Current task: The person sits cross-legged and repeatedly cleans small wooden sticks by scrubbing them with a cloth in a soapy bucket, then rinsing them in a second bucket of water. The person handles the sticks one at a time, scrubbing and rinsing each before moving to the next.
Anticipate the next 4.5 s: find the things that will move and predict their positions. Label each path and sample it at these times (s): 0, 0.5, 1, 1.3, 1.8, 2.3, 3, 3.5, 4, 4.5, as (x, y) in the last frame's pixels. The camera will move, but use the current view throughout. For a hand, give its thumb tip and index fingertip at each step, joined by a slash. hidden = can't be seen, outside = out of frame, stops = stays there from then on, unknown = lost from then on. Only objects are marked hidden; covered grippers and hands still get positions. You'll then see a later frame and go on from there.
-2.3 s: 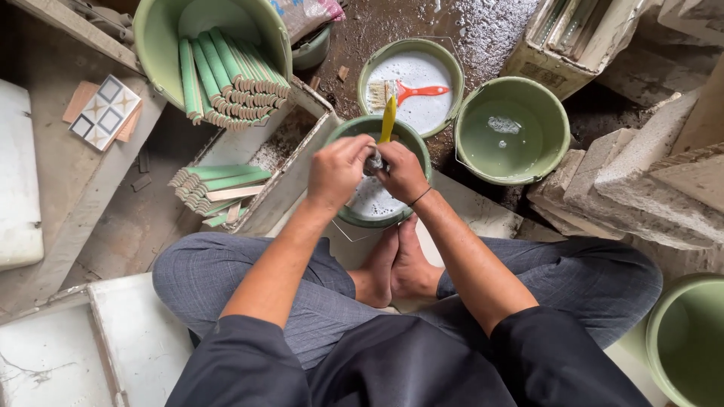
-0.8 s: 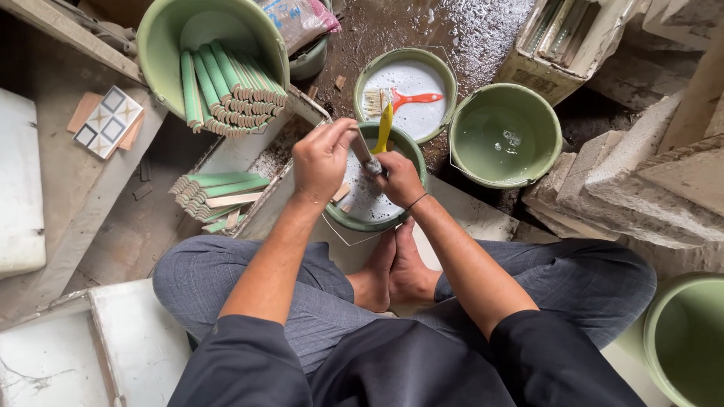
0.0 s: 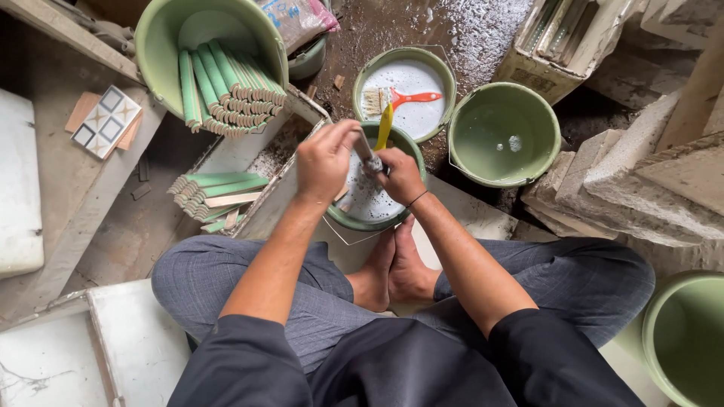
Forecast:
green and tan stick: (362, 147) (360, 148) (386, 146) (378, 151) (364, 141) (366, 157) (367, 157) (367, 152) (375, 154) (378, 150)
grey cloth: (373, 165) (374, 170) (397, 149) (405, 138) (404, 136) (398, 145) (390, 144) (374, 159) (383, 152) (372, 164)
left hand: (359, 134)/(362, 130) (355, 127)/(356, 120) (369, 168)/(369, 153) (358, 169)/(363, 160) (330, 157)/(338, 149) (331, 164)/(343, 163) (343, 167)/(357, 169) (349, 153)/(364, 183) (351, 159)/(362, 189) (351, 160)/(360, 189)
right hand: (370, 166)/(370, 158) (369, 172)/(370, 165) (390, 137)/(392, 145) (406, 120)/(405, 135) (414, 119)/(406, 129) (405, 127)/(397, 135) (408, 129)/(395, 133) (371, 146)/(373, 158) (377, 137)/(376, 145) (372, 149)/(371, 161)

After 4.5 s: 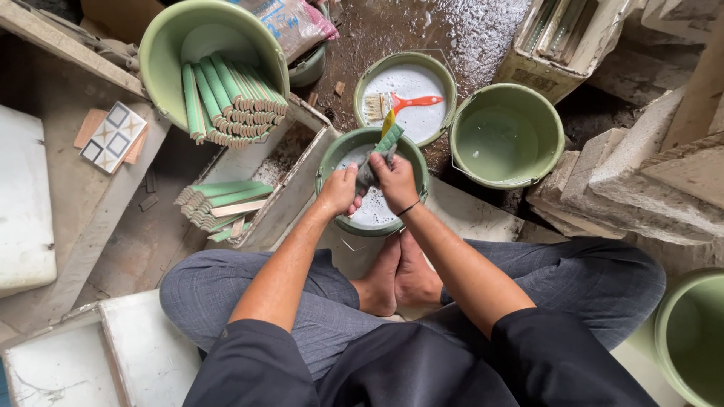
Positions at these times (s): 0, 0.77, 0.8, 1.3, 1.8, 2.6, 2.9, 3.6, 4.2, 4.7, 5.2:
green and tan stick: (379, 156) (372, 160) (370, 161) (371, 163) (368, 163) (353, 146) (327, 131) (333, 143) (336, 150) (341, 149) (327, 131)
grey cloth: (373, 170) (377, 165) (377, 165) (381, 156) (379, 157) (366, 164) (375, 166) (383, 151) (389, 150) (397, 149) (385, 154)
left hand: (353, 166)/(363, 195) (366, 135)/(366, 129) (369, 132)/(370, 128) (371, 121)/(378, 124) (359, 121)/(367, 119) (335, 114)/(345, 115) (286, 105)/(292, 98) (345, 141)/(352, 142) (346, 145)/(355, 144) (346, 146)/(356, 145) (354, 145)/(341, 130)
right hand: (372, 155)/(372, 167) (364, 159)/(376, 170) (363, 160)/(375, 170) (367, 163)/(378, 169) (361, 162)/(372, 168) (354, 168)/(366, 169) (361, 169)/(374, 173) (371, 159)/(375, 165) (384, 147)/(379, 150) (391, 141)/(384, 139) (380, 148)/(380, 155)

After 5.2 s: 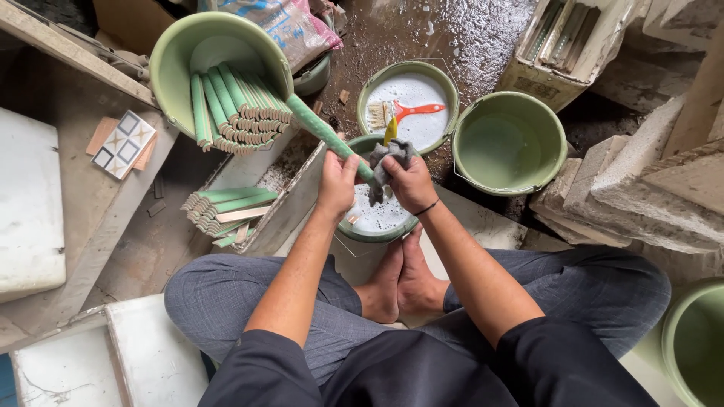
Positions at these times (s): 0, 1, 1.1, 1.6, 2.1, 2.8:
green and tan stick: (331, 139) (376, 181) (373, 188) (369, 171) (368, 174) (373, 159)
grey cloth: (388, 162) (400, 156) (402, 153) (397, 155) (395, 163) (373, 176)
left hand: (357, 152)/(345, 138) (368, 210)/(366, 184) (364, 214)/(364, 190) (347, 197)/(350, 184) (343, 194)/(345, 182) (366, 198)/(360, 196)
right hand: (383, 155)/(383, 162) (394, 140)/(391, 157) (400, 140)/(395, 154) (395, 135)/(391, 145) (393, 134)/(391, 143) (372, 155)/(375, 167)

